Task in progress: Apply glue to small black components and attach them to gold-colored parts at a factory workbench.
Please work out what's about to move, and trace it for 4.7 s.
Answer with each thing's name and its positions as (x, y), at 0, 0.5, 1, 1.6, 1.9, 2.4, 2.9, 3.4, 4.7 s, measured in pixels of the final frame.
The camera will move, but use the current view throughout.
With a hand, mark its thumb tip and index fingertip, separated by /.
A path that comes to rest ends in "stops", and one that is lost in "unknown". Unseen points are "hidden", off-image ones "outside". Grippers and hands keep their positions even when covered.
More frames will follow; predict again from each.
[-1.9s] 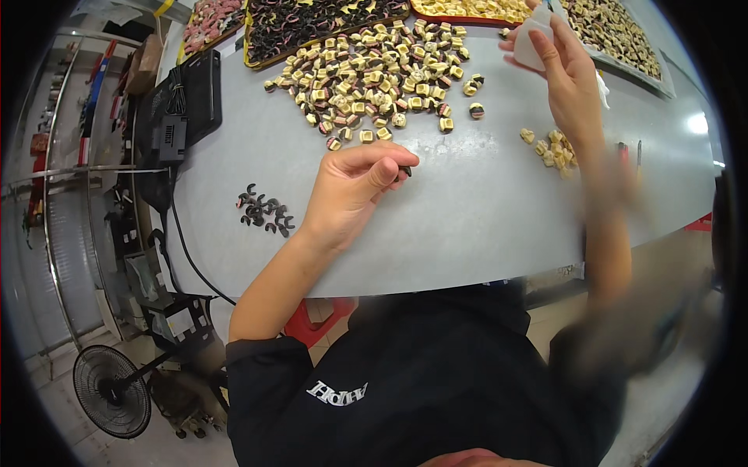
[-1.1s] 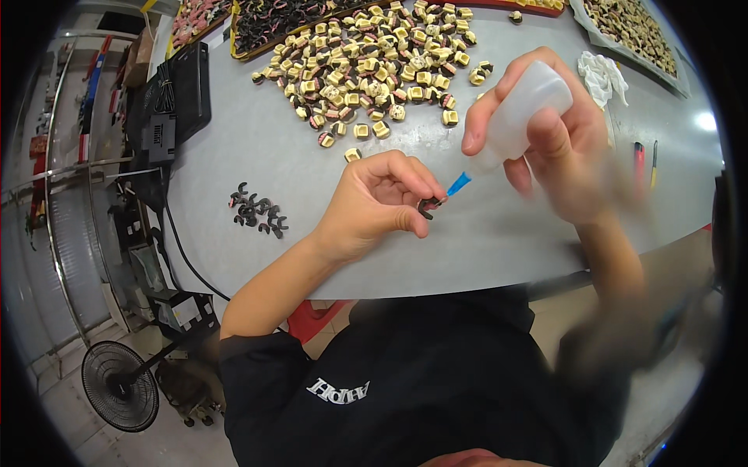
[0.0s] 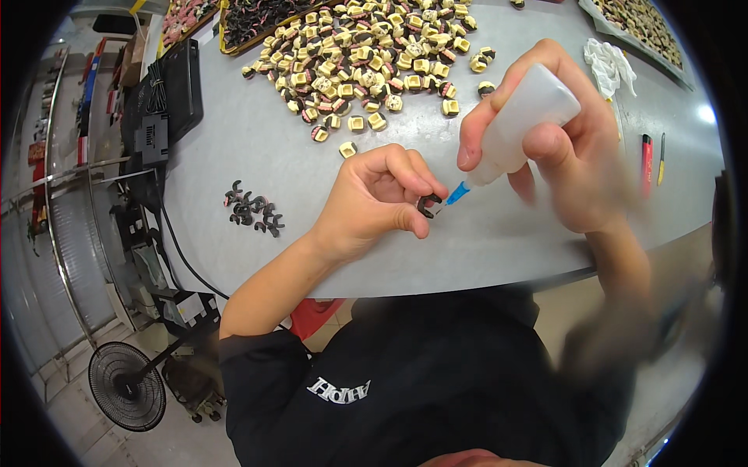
translucent glue bottle with blue nozzle: (524, 121) (527, 120) (529, 118) (563, 48) (568, 35) (573, 39) stops
small black C-shaped piece: (427, 204) (429, 200) (432, 201) (416, 190) (411, 185) (416, 176) (390, 159) (388, 154) (389, 161)
small gold cube-shaped part: hidden hidden hidden (552, 125) (552, 125) (543, 106) (409, 160) (400, 159) (397, 167)
left hand: (427, 234)/(413, 192) (430, 230)/(415, 188) (432, 229)/(420, 188) (407, 209)/(403, 176) (401, 206)/(396, 176) (416, 200)/(402, 169) (400, 180)/(372, 157) (397, 171)/(372, 150) (416, 181)/(394, 149)

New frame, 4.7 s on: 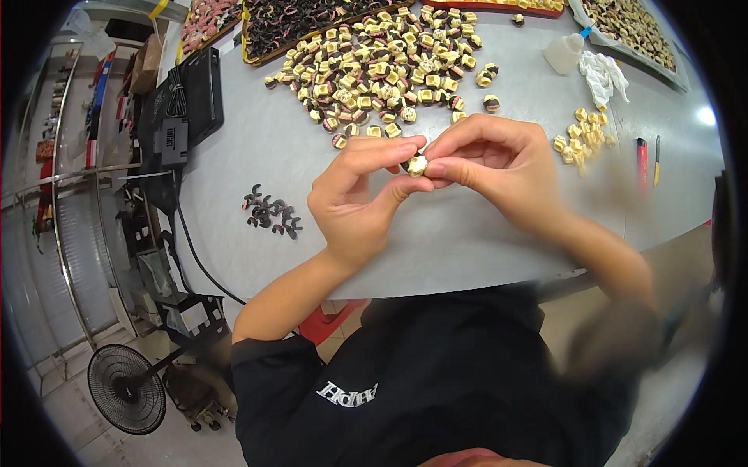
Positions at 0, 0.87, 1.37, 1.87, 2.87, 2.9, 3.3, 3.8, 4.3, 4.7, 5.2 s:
translucent glue bottle with blue nozzle: (565, 53) (565, 53) (565, 53) (574, 56) (556, 34) (560, 35) (558, 30) (571, 55) (539, 82) (532, 99) (531, 105)
small black C-shaped piece: (407, 165) (383, 133) (362, 127) (354, 110) hidden hidden hidden hidden hidden hidden hidden
small black C-shaped piece: hidden hidden hidden hidden hidden hidden hidden (461, 167) (464, 180) (465, 186) (466, 188)
small gold cube-shaped part: (417, 166) (381, 128) (358, 124) (356, 108) hidden hidden hidden hidden hidden hidden hidden
left hand: (430, 183)/(412, 153) (380, 137)/(381, 112) (346, 132)/(363, 105) (362, 118)/(357, 94) (259, 186)/(254, 176) (259, 185)/(255, 176) (352, 134)/(357, 121) (454, 181)/(454, 149) (461, 193)/(438, 165) (463, 196)/(433, 167) (464, 197)/(433, 170)
right hand: (441, 170)/(436, 154) (522, 72)/(529, 46) (602, 33)/(615, 37) (587, 64)/(569, 37) (545, 45)/(558, 6) (545, 45)/(564, 4) (570, 26)/outside (565, 27)/(529, 25) (561, 46)/(504, 54) (546, 76)/(498, 86) (533, 78)/(497, 82)

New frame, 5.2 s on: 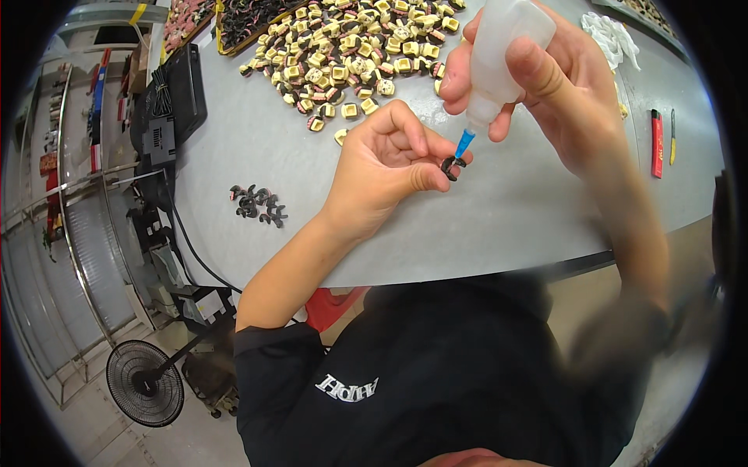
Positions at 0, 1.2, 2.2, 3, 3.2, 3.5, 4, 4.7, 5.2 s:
translucent glue bottle with blue nozzle: (505, 56) (514, 56) hidden outside stops
small black C-shaped piece: (451, 166) (453, 167) (438, 149) (438, 144) (438, 144) (417, 136) (392, 124) (416, 128) (418, 149)
small gold cube-shaped part: hidden hidden hidden hidden hidden (484, 66) (412, 115) (426, 128) (429, 149)
left hand: (449, 176)/(413, 147) (450, 181)/(412, 147) (432, 161)/(405, 134) (433, 151)/(407, 132) (433, 154)/(406, 131) (432, 157)/(393, 136) (406, 134)/(363, 135) (425, 135)/(412, 110) (425, 142)/(425, 124)

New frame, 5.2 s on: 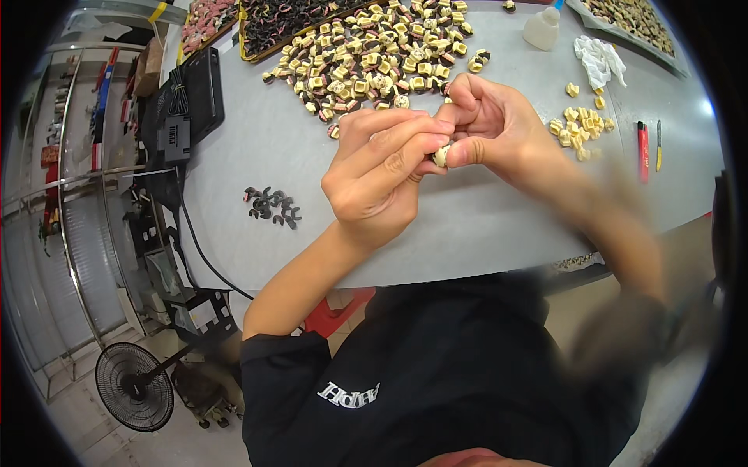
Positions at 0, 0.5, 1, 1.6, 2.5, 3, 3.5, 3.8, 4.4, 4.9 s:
translucent glue bottle with blue nozzle: (542, 28) (542, 28) (542, 28) (542, 28) (542, 28) (542, 28) (535, 29) (532, 28) (538, 37) (518, 64)
small black C-shaped piece: (432, 155) (451, 64) (422, 172) (422, 172) (422, 172) (422, 172) (422, 172) hidden hidden hidden
small black C-shaped piece: hidden hidden hidden hidden (251, 189) (218, 175) (382, 88) (424, 114) (445, 135) (459, 175)
small gold cube-shaped part: (442, 155) (456, 68) (426, 174) (426, 174) (426, 174) (426, 174) (426, 174) (426, 174) hidden hidden
left hand: (436, 151)/(439, 134) (407, 117)/(410, 89) (236, 200)/(229, 195) (225, 207)/(215, 205) (251, 196)/(243, 185) (223, 180)/(218, 170) (358, 88)/(377, 76) (408, 108)/(424, 96) (439, 150)/(452, 127) (454, 193)/(464, 164)
right hand: (446, 162)/(461, 113) (470, 75)/(482, 47) (472, 66)/(471, 51) (477, 71)/(470, 55) (485, 67)/(480, 42) (578, 11)/outside (521, 32)/(540, 10) (527, 36)/(533, 18) (569, 30)/(512, 5) (549, 34)/(485, 42)

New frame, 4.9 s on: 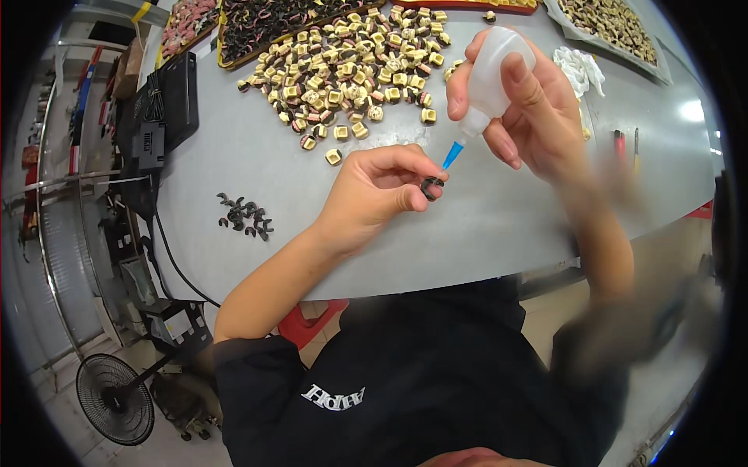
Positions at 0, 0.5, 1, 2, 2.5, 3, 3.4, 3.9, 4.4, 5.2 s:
translucent glue bottle with blue nozzle: (494, 77) (490, 85) (491, 90) (504, 90) (521, 83) (530, 51) (533, 42) stops
small black C-shaped piece: (431, 187) (432, 189) (432, 192) (437, 194) (440, 195) (414, 152) (416, 140) (416, 143) (391, 146) (403, 153)
small gold cube-shaped part: hidden hidden hidden hidden hidden (547, 100) (547, 100) (529, 90) (414, 142) (412, 155)
right hand: (528, 47)/(462, 53) (515, 55)/(459, 63) (527, 64)/(476, 69) (518, 67)/(489, 64) (532, 60)/(498, 60) (530, 5)/outside (543, 47)/(558, 38) (538, 102)/(544, 91) (427, 145)/(419, 116) (425, 156)/(419, 110)

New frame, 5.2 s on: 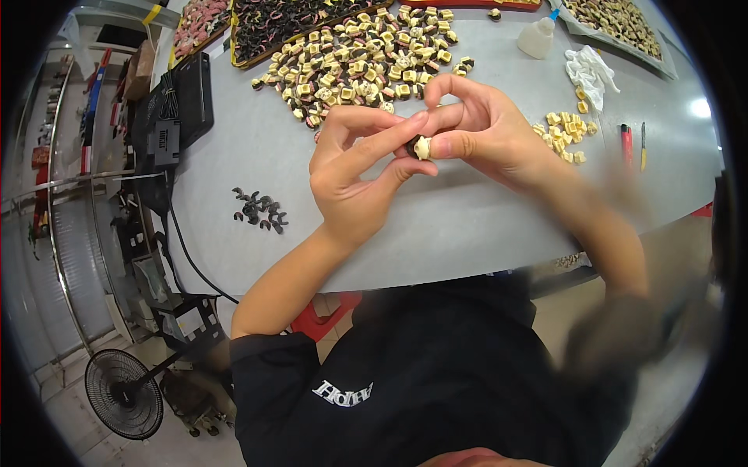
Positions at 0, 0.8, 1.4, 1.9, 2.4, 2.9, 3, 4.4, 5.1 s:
translucent glue bottle with blue nozzle: (536, 37) (536, 37) (536, 37) (536, 37) (533, 35) (495, 22) (491, 22) (492, 81) (494, 84)
small black C-shaped piece: (414, 146) (420, 168) (416, 133) hidden hidden hidden hidden hidden hidden
small black C-shaped piece: hidden hidden hidden hidden (239, 185) hidden hidden (443, 173) (444, 174)
small gold cube-shaped part: (423, 147) (430, 170) (425, 133) hidden hidden hidden hidden hidden hidden
left hand: (429, 158)/(422, 120) (432, 173)/(436, 145) (430, 147)/(429, 111) (228, 162)/(227, 140) (241, 186)/(240, 174) (307, 127)/(308, 104) (332, 122)/(334, 97) (449, 189)/(448, 127) (450, 190)/(450, 129)
right hand: (435, 148)/(429, 105) (438, 161)/(455, 107) (438, 127)/(457, 93) (544, 16)/outside (528, 19)/(552, 6) (504, 14)/(489, 6) (501, 15)/(484, 7) (492, 55)/(475, 65) (480, 58)/(477, 65)

